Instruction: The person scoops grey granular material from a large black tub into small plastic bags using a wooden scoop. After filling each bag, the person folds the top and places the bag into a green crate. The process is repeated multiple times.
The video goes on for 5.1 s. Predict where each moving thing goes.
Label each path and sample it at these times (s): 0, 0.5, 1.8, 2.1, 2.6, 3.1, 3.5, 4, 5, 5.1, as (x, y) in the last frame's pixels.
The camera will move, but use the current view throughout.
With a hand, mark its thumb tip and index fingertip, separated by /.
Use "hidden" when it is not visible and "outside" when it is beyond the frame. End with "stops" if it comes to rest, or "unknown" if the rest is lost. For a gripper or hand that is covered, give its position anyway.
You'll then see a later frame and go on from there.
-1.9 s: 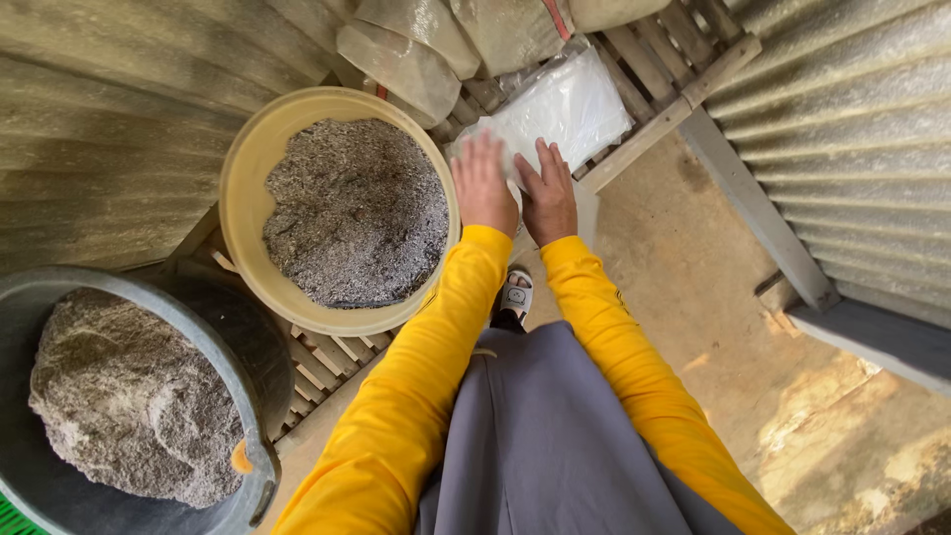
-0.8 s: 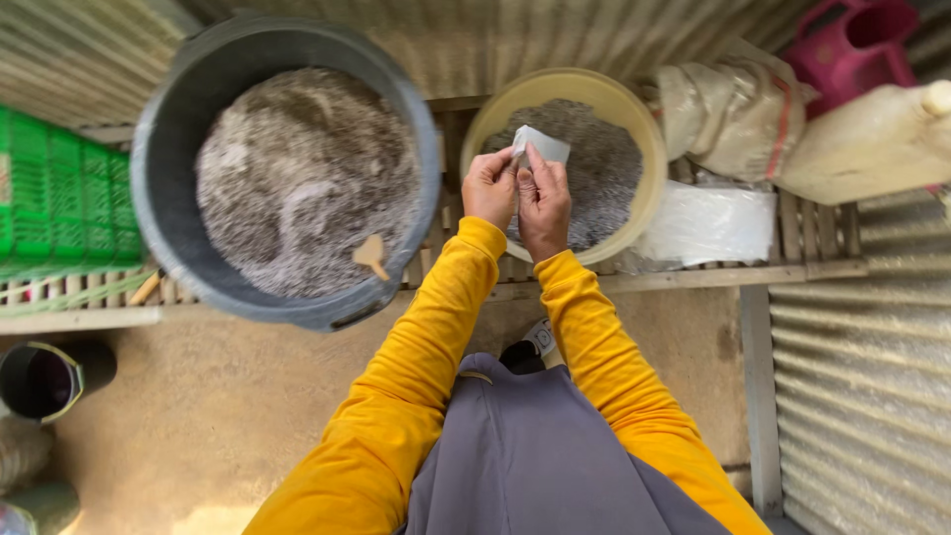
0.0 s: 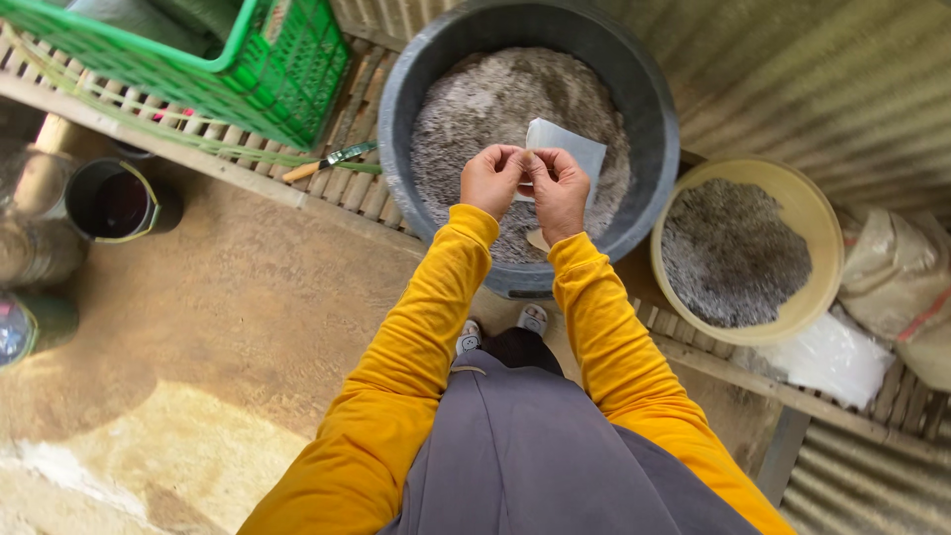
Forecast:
small clear plastic bag: (568, 158) (514, 154) (562, 100) (564, 106) (547, 107) (550, 112) (554, 112) (539, 98) (558, 82) (561, 78)
wooden scoop: (536, 238) (536, 238) (536, 238) (536, 238) (536, 238) (536, 238) (599, 236) (587, 38) (601, 148) (614, 146)
left hand: (524, 152)/(528, 156) (497, 133)/(500, 134) (552, 85)/(552, 95) (566, 102)/(560, 96) (537, 102)/(548, 100) (542, 95)/(544, 93) (540, 98)/(546, 96) (517, 91)/(526, 83) (542, 69)/(545, 59) (546, 71)/(545, 57)
right hand: (532, 155)/(528, 156) (541, 139)/(537, 142) (580, 85)/(576, 80) (582, 93)/(593, 87) (559, 108)/(552, 100) (590, 157)/(615, 157) (622, 228)/(630, 226) (617, 39)/(607, 29) (627, 156)/(617, 141) (640, 151)/(627, 133)

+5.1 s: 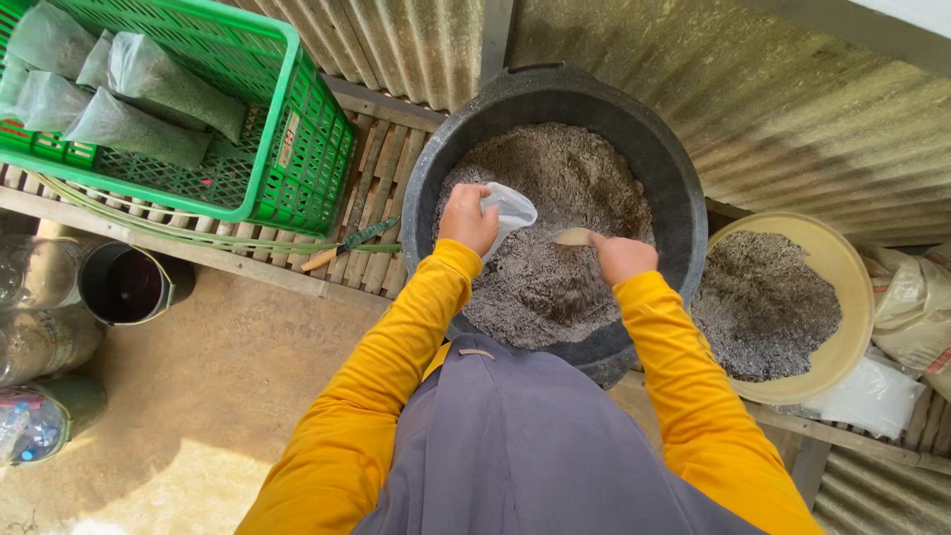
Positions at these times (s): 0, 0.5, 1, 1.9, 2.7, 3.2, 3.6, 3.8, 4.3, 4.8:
small clear plastic bag: (508, 211) (483, 217) (449, 196) (570, 233) (592, 218) (590, 232) (572, 238) (571, 235) (587, 248) (555, 236)
wooden scoop: (576, 236) (525, 182) (580, 216) (656, 263) (727, 307) (684, 299) (650, 322) (652, 324) (677, 315) (674, 314)
left hand: (491, 208)/(486, 193) (467, 212)/(471, 194) (426, 201)/(430, 185) (557, 226)/(564, 219) (571, 230)/(577, 212) (567, 228)/(578, 221) (556, 230)/(566, 219) (554, 232)/(565, 219) (578, 254)/(579, 237) (581, 256)/(582, 246)
right hand: (608, 255)/(589, 234) (564, 210)/(547, 196) (476, 202)/(472, 200) (617, 279)/(616, 272) (680, 309)/(697, 295) (653, 302)/(666, 290) (636, 321)/(638, 317) (640, 324)/(642, 318) (659, 311)/(653, 300) (611, 278)/(620, 280)

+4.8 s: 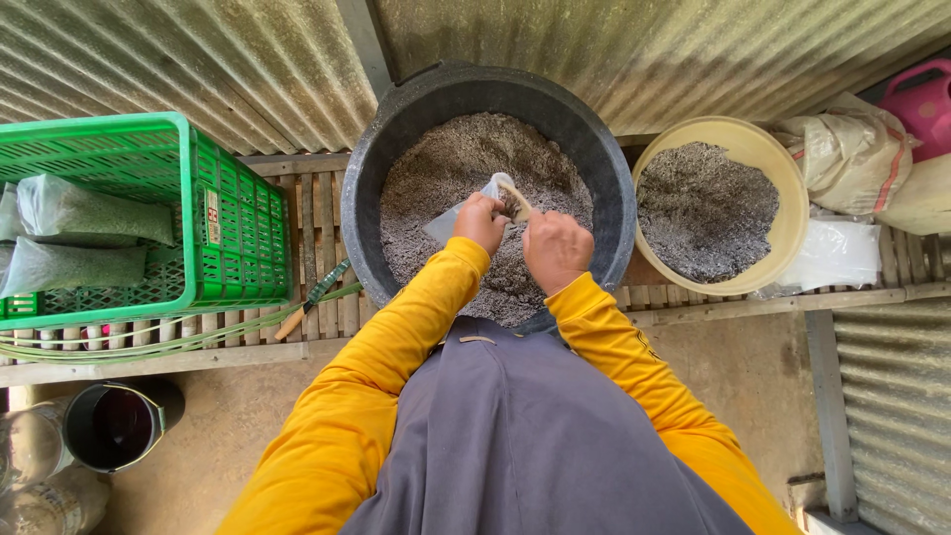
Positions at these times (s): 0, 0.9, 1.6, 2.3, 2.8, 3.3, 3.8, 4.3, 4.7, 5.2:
small clear plastic bag: (473, 208) (493, 196) (506, 191) (485, 190) (509, 197) (493, 187) (502, 206) (502, 206) (506, 202) (514, 201)
wooden scoop: (516, 201) (571, 251) (532, 195) (560, 232) (572, 230) (509, 195) (521, 165) (587, 205) (562, 239) (555, 200)
left hand: (504, 218)/(501, 208) (483, 209)/(488, 198) (497, 208)/(492, 193) (473, 205)/(474, 200) (492, 208)/(498, 196) (490, 207)/(483, 187) (487, 217)/(492, 204) (480, 215)/(486, 201) (484, 213)/(491, 194) (500, 212)/(502, 190)
right hand: (528, 223)/(537, 223) (580, 263)/(586, 263) (564, 221)/(561, 212) (573, 245)/(577, 239) (593, 253)/(588, 247) (532, 237)/(536, 213) (520, 204)/(521, 210) (597, 220)/(601, 226) (585, 254)/(584, 252) (589, 228)/(587, 219)

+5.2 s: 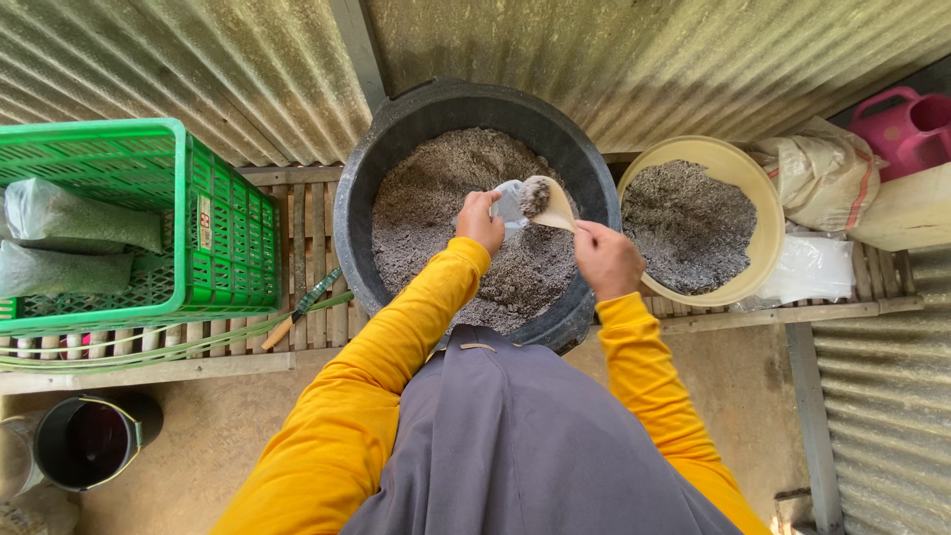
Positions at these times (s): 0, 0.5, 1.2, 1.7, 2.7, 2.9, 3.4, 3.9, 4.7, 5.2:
small clear plastic bag: (510, 207) (491, 201) (496, 201) (508, 198) (495, 195) (504, 196) (512, 208) (504, 211) (481, 206) (493, 200)
wooden scoop: (550, 205) (557, 236) (546, 270) (549, 205) (581, 219) (562, 249) (563, 235) (520, 198) (493, 158) (532, 207)
left hand: (496, 218)/(497, 196) (476, 208)/(475, 185) (480, 211)/(481, 190) (500, 209)/(498, 185) (480, 203)/(482, 177) (488, 206)/(493, 181) (496, 216)/(500, 190) (493, 215)/(494, 189) (466, 211)/(467, 182) (479, 205)/(478, 171)
right hand: (582, 232)/(581, 224) (575, 252)/(584, 250) (572, 279)/(571, 275) (587, 229)/(582, 220) (586, 245)/(592, 238) (571, 264)/(575, 262) (585, 264)/(580, 255) (531, 245)/(540, 222) (500, 206)/(501, 210) (520, 238)/(513, 247)

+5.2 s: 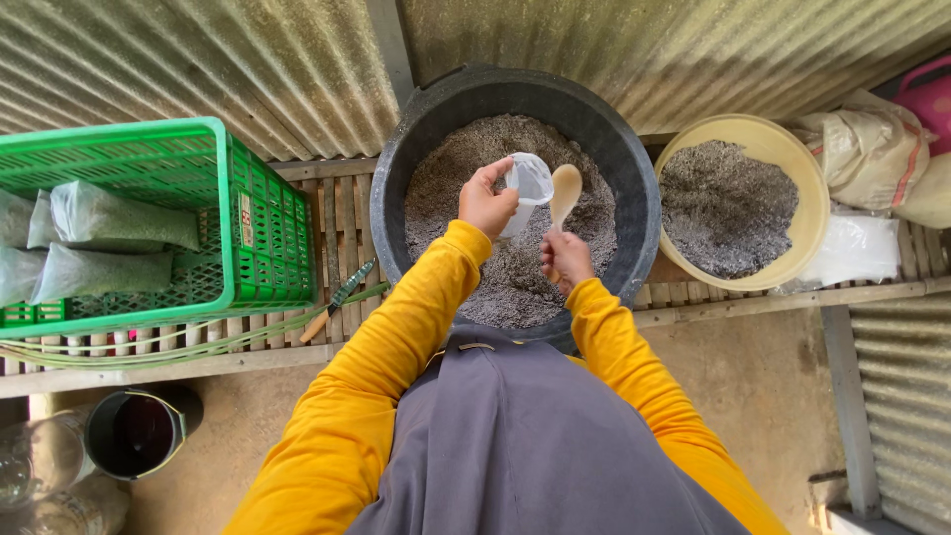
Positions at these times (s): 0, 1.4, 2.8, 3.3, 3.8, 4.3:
small clear plastic bag: (526, 189) (537, 183) (553, 208) (549, 199) (557, 197) (574, 194)
wooden scoop: (563, 195) (581, 203) (587, 172) (612, 209) (587, 243) (564, 246)
left hand: (512, 194)/(510, 160) (518, 192)/(527, 173) (541, 210)/(550, 194) (532, 205)/(539, 189) (540, 200)/(550, 181) (557, 191)/(571, 172)
right hand: (552, 227)/(544, 236) (588, 226)/(588, 221) (572, 203)/(568, 207) (608, 227)/(608, 228) (582, 260)/(582, 258) (561, 266)/(559, 265)

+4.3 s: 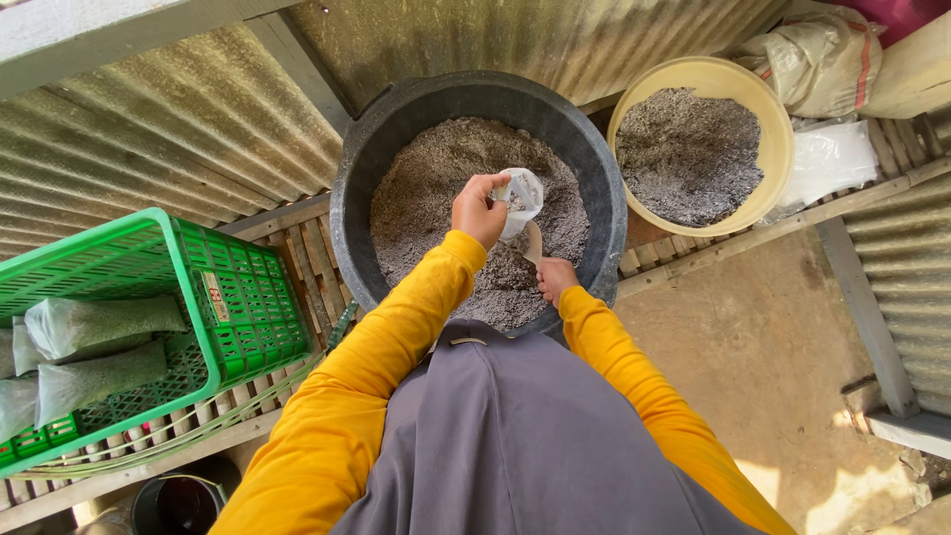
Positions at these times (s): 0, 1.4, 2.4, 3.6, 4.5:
small clear plastic bag: (519, 199) (521, 198) (513, 203) (509, 212) (500, 209)
wooden scoop: (533, 244) (585, 224) (572, 213) (538, 156) (556, 223)
left hand: (501, 200)/(510, 178) (506, 202)/(514, 177) (499, 203)/(506, 179) (488, 211)/(493, 195) (484, 208)/(489, 188)
right hand: (535, 264)/(532, 263) (591, 252)/(605, 234) (592, 251)/(587, 234) (543, 199)/(541, 202) (575, 244)/(572, 241)

